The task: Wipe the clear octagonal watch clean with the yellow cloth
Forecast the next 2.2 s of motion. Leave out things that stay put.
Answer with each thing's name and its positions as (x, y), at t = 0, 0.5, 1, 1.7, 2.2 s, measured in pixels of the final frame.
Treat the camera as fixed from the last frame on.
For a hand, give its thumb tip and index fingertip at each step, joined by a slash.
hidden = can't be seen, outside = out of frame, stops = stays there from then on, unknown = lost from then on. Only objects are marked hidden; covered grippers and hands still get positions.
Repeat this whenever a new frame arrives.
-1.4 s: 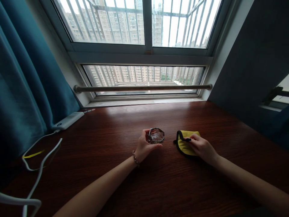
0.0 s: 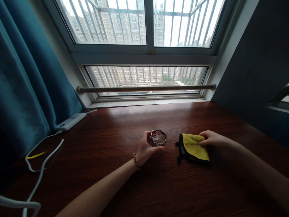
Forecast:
clear octagonal glass piece: (158, 138) (159, 138) (158, 138) (169, 151) (231, 141)
yellow cloth with black trim: (194, 148) (220, 119) (222, 122) stops
left hand: (163, 149)/(154, 133) (163, 147)/(155, 133) (163, 148)/(155, 133) (169, 167)/(167, 137) (172, 180)/(175, 147)
right hand: (200, 144)/(200, 142) (226, 116)/(225, 119) (224, 119)/(231, 114) (170, 167)/(161, 139) (229, 150)/(228, 131)

